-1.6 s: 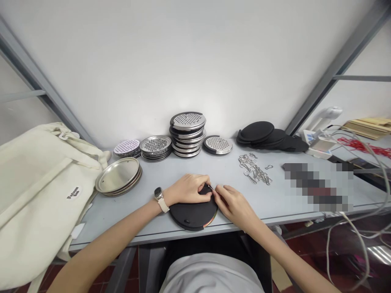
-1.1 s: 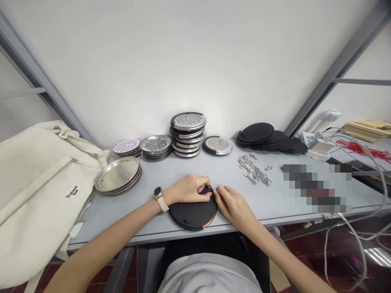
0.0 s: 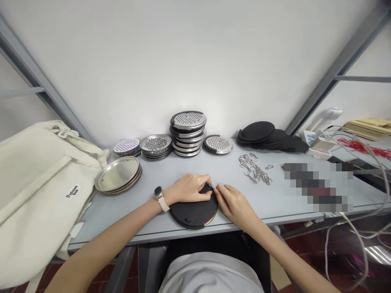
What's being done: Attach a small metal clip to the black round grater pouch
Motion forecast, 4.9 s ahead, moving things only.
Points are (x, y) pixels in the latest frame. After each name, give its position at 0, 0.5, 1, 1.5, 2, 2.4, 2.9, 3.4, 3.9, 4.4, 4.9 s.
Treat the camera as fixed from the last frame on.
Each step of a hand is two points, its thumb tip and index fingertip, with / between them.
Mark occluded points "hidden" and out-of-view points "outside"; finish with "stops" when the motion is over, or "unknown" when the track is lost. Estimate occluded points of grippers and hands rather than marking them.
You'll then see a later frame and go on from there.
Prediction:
right hand: (217, 193)/(218, 200) (217, 192)/(218, 199) (217, 192)/(218, 198) (216, 191)/(217, 198) (217, 192)/(217, 196) (218, 193)/(219, 198) (217, 192)/(214, 192) (217, 190)/(215, 195) (216, 190)/(216, 198) (216, 191)/(216, 199) (217, 192)/(218, 201)

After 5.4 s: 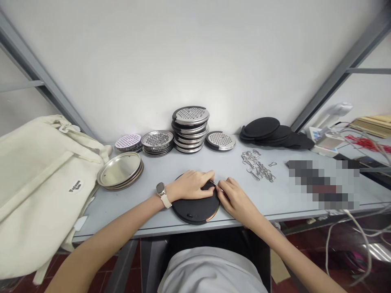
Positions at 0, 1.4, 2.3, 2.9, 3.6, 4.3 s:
right hand: (218, 189)/(221, 197) (219, 189)/(218, 193) (222, 190)/(217, 191) (221, 190)/(215, 189) (222, 191)/(215, 187) (224, 187)/(218, 185)

